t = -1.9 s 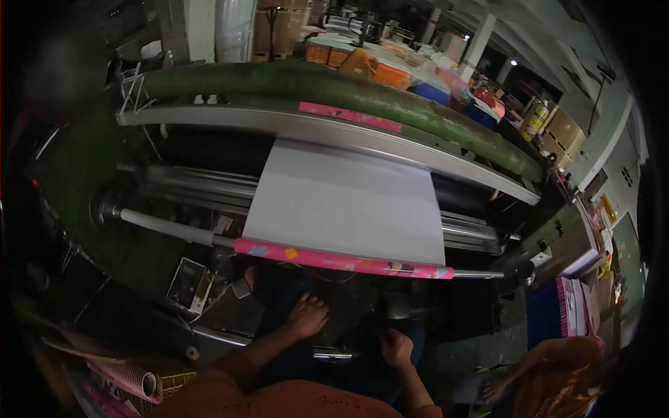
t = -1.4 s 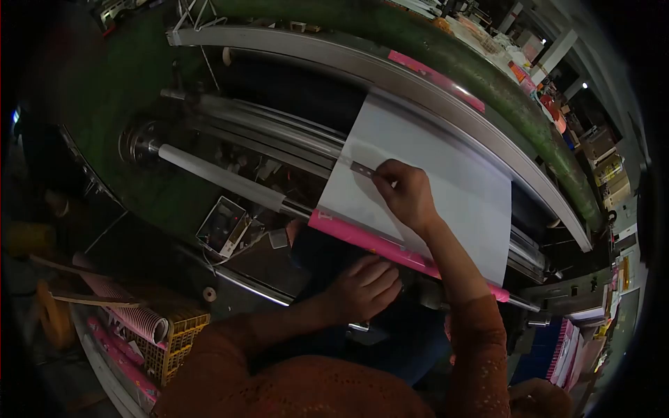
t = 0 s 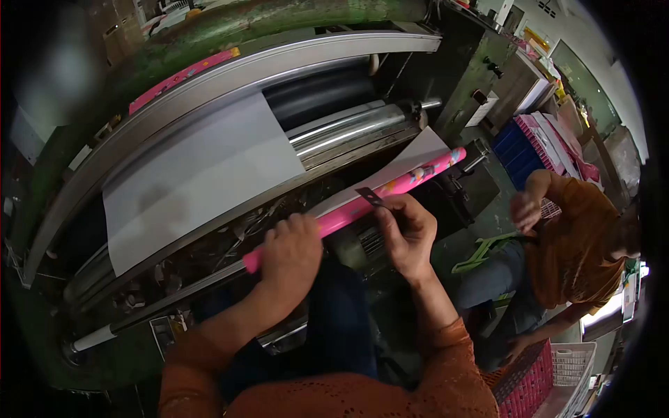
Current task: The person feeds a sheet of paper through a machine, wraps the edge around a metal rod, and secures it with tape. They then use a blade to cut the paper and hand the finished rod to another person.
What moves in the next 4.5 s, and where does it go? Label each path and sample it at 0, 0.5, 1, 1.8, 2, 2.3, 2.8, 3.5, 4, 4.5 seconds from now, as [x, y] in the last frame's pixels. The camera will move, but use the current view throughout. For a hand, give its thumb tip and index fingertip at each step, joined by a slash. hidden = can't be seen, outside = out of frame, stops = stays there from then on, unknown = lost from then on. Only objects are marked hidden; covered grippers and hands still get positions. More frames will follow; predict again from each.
small flat metal blade: [369, 196] [439, 183] [170, 41] stops
white-backed wrapping paper sheet: [199, 178] [199, 178] [199, 178] [202, 208] [201, 216] [185, 220] [189, 196] [192, 204] stops
pink wrapping paper roll: [361, 206] [519, 396] [519, 396] [519, 396] [519, 396] hidden hidden hidden hidden hidden
pink wrapping paper roll: hidden hidden hidden hidden hidden hidden [209, 272] [220, 274] [228, 281] [223, 276]
left hand: [310, 235]/[302, 231] [393, 236]/[399, 211] [160, 288]/[164, 278] [156, 318]/[162, 317] [149, 334]/[155, 331] [135, 337]/[137, 331] [201, 299]/[182, 284] [187, 279]/[179, 288] [174, 265]/[170, 263] [171, 272]/[140, 246]
right hand: [379, 211]/[380, 210] [436, 200]/[434, 201] [139, 83]/[145, 97] [299, 247]/[301, 249] [313, 258]/[315, 261] [285, 291]/[276, 278] [258, 234]/[253, 223] [202, 265]/[214, 264] [188, 245]/[197, 240] [222, 267]/[216, 234]

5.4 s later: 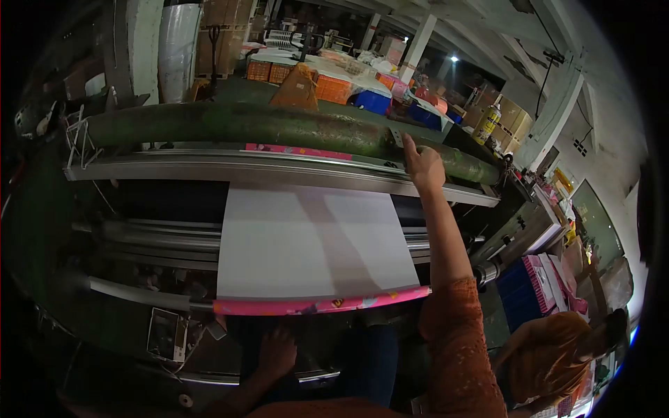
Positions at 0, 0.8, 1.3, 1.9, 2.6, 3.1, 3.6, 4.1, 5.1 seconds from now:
small flat metal blade: [397, 138] [338, 346] [333, 332] [327, 311] hidden hidden [447, 291] [473, 288] [398, 140]
pink wrapping paper roll: [324, 305] [324, 305] [324, 305] [324, 305] [293, 301] [345, 305] [471, 278] [506, 385] [506, 385]
left hand: [296, 349]/[291, 342] [327, 349]/[327, 347] [299, 347]/[295, 342] [305, 345]/[299, 343] [281, 320]/[266, 303] [271, 319]/[263, 300] [416, 297]/[415, 289] [449, 309]/[457, 296] [248, 298]/[248, 293]
right hand: [408, 142]/[420, 154] [340, 352]/[340, 350] [360, 355]/[363, 353] [335, 320]/[337, 316] [229, 260]/[228, 258] [409, 259]/[409, 255] [447, 301]/[449, 300] [472, 294]/[470, 295] [397, 289]/[393, 286]

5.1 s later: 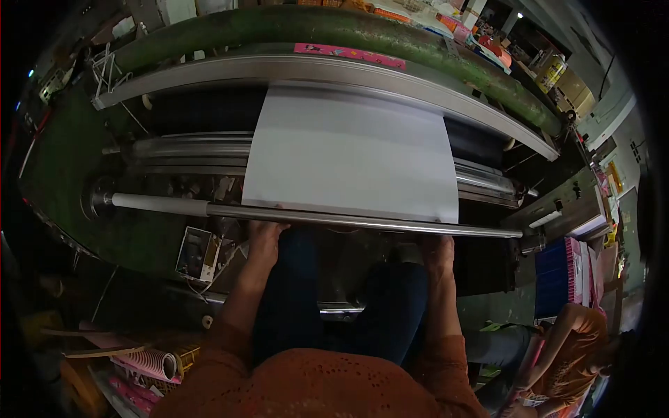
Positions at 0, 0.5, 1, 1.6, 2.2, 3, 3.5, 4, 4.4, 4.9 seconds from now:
small flat metal blade: [452, 49] [452, 49] [452, 49] [452, 49] [452, 49] [452, 49] [452, 49] [386, 97] hidden hidden
white-backed wrapping paper sheet: [353, 154] [355, 171] [351, 145] [352, 153] [354, 160] [355, 164] [356, 151] stops
pink wrapping paper roll: hidden hidden [344, 210] [349, 219] [354, 230] [365, 227] [357, 216] stops
left hand: [274, 208]/[276, 203] [270, 238]/[276, 239] [323, 243]/[322, 223] [359, 229]/[346, 210] [358, 204]/[347, 201] [374, 225]/[371, 193] [340, 279]/[343, 261] [319, 272]/[319, 265] [340, 263]/[344, 253] [318, 276]/[315, 269]
right hand: [439, 223]/[435, 220] [445, 251]/[444, 255] [439, 202]/[440, 197] [379, 216]/[390, 211] [386, 202]/[394, 208] [401, 190]/[419, 163] [425, 143]/[437, 132] [384, 117]/[385, 118] [360, 294]/[362, 287] [374, 297]/[376, 293]

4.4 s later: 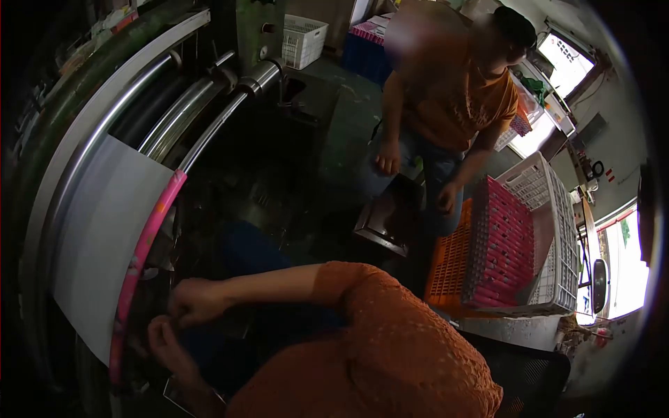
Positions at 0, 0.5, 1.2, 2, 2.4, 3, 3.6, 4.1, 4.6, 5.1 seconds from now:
small flat metal blade: hidden hidden [183, 320] hidden hidden [200, 137] [177, 111] [32, 141] stops
white-backed wrapping paper sheet: [102, 235] [102, 235] [102, 235] [102, 235] [102, 235] [102, 235] [102, 235] [98, 250] [107, 246] [102, 270]
pink wrapping paper roll: [136, 266] [136, 266] [136, 266] [107, 331] [109, 299] [168, 129] [328, 223] stops
left hand: [164, 324]/[160, 313] [193, 330]/[186, 329] [186, 329]/[181, 330] [133, 343]/[116, 341] [138, 344]/[119, 342] [179, 192]/[175, 190] [209, 210]/[202, 197] [113, 329]/[116, 320] [128, 345]/[132, 340] [129, 368]/[131, 361]
right hand: [186, 328]/[186, 319] [225, 292]/[223, 288] [186, 317]/[185, 315] [94, 342]/[92, 340] [103, 275]/[104, 275] [209, 143]/[209, 138] [183, 120]/[186, 123] [64, 241]/[75, 249] [180, 201]/[180, 201] [176, 241]/[160, 214]

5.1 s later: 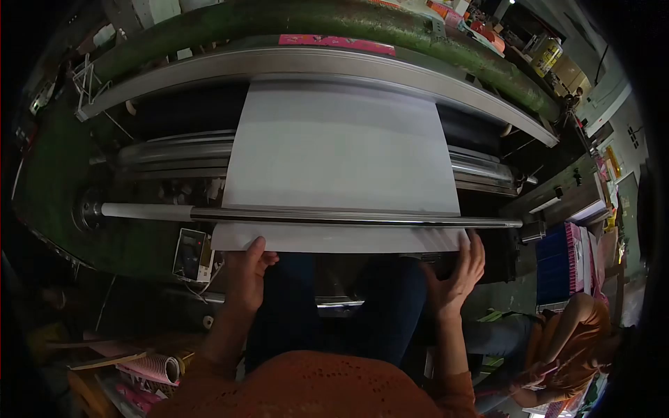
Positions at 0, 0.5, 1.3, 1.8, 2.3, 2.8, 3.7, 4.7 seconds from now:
small flat metal blade: [437, 30] [437, 30] [437, 30] [437, 30] [437, 30] [437, 30] [320, 240] [364, 285]
white-backed wrapping paper sheet: [341, 165] [339, 142] [341, 148] [349, 154] [347, 147] [344, 149] [346, 139] [346, 139]
pink wrapping paper roll: hidden [330, 212] [346, 218] [356, 224] [354, 222] [351, 222] [347, 215] [347, 215]
left hand: [256, 239]/[263, 236] [338, 229]/[339, 210] [344, 207]/[331, 212] [333, 185]/[333, 182] [354, 210]/[353, 178] [359, 259]/[365, 243] [316, 261]/[321, 257] [323, 266]/[319, 265]
right hand: [434, 257]/[456, 238] [418, 202]/[419, 197] [375, 202]/[385, 206] [372, 191]/[381, 194] [368, 205]/[379, 176] [379, 181]/[392, 157] [332, 252]/[334, 254] [370, 290]/[371, 283]

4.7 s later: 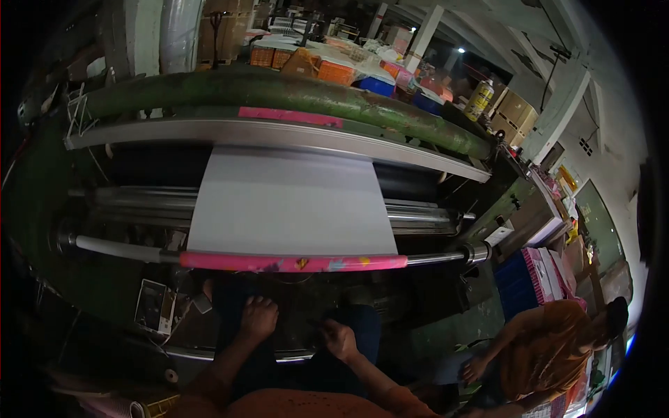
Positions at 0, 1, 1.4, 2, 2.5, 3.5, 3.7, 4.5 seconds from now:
small flat metal blade: [317, 328] [193, 215] [277, 229] [426, 247] [465, 275] [350, 101] stops
pink wrapping paper roll: [295, 263] [249, 259] [272, 260] [391, 259] [479, 245] [490, 386] [490, 386] hidden
left hand: [277, 313]/[273, 312] [239, 274]/[225, 255] [235, 272]/[229, 257] [322, 276]/[324, 263] [445, 264]/[452, 249] [221, 247]/[222, 247] [220, 260]/[224, 262] [212, 271]/[220, 271]
right hand: [323, 333]/[323, 327] [204, 217]/[207, 215] [254, 224]/[254, 221] [423, 261]/[427, 258] [459, 286]/[458, 287] [373, 253]/[368, 255] [374, 266]/[376, 268] [384, 252]/[386, 249]

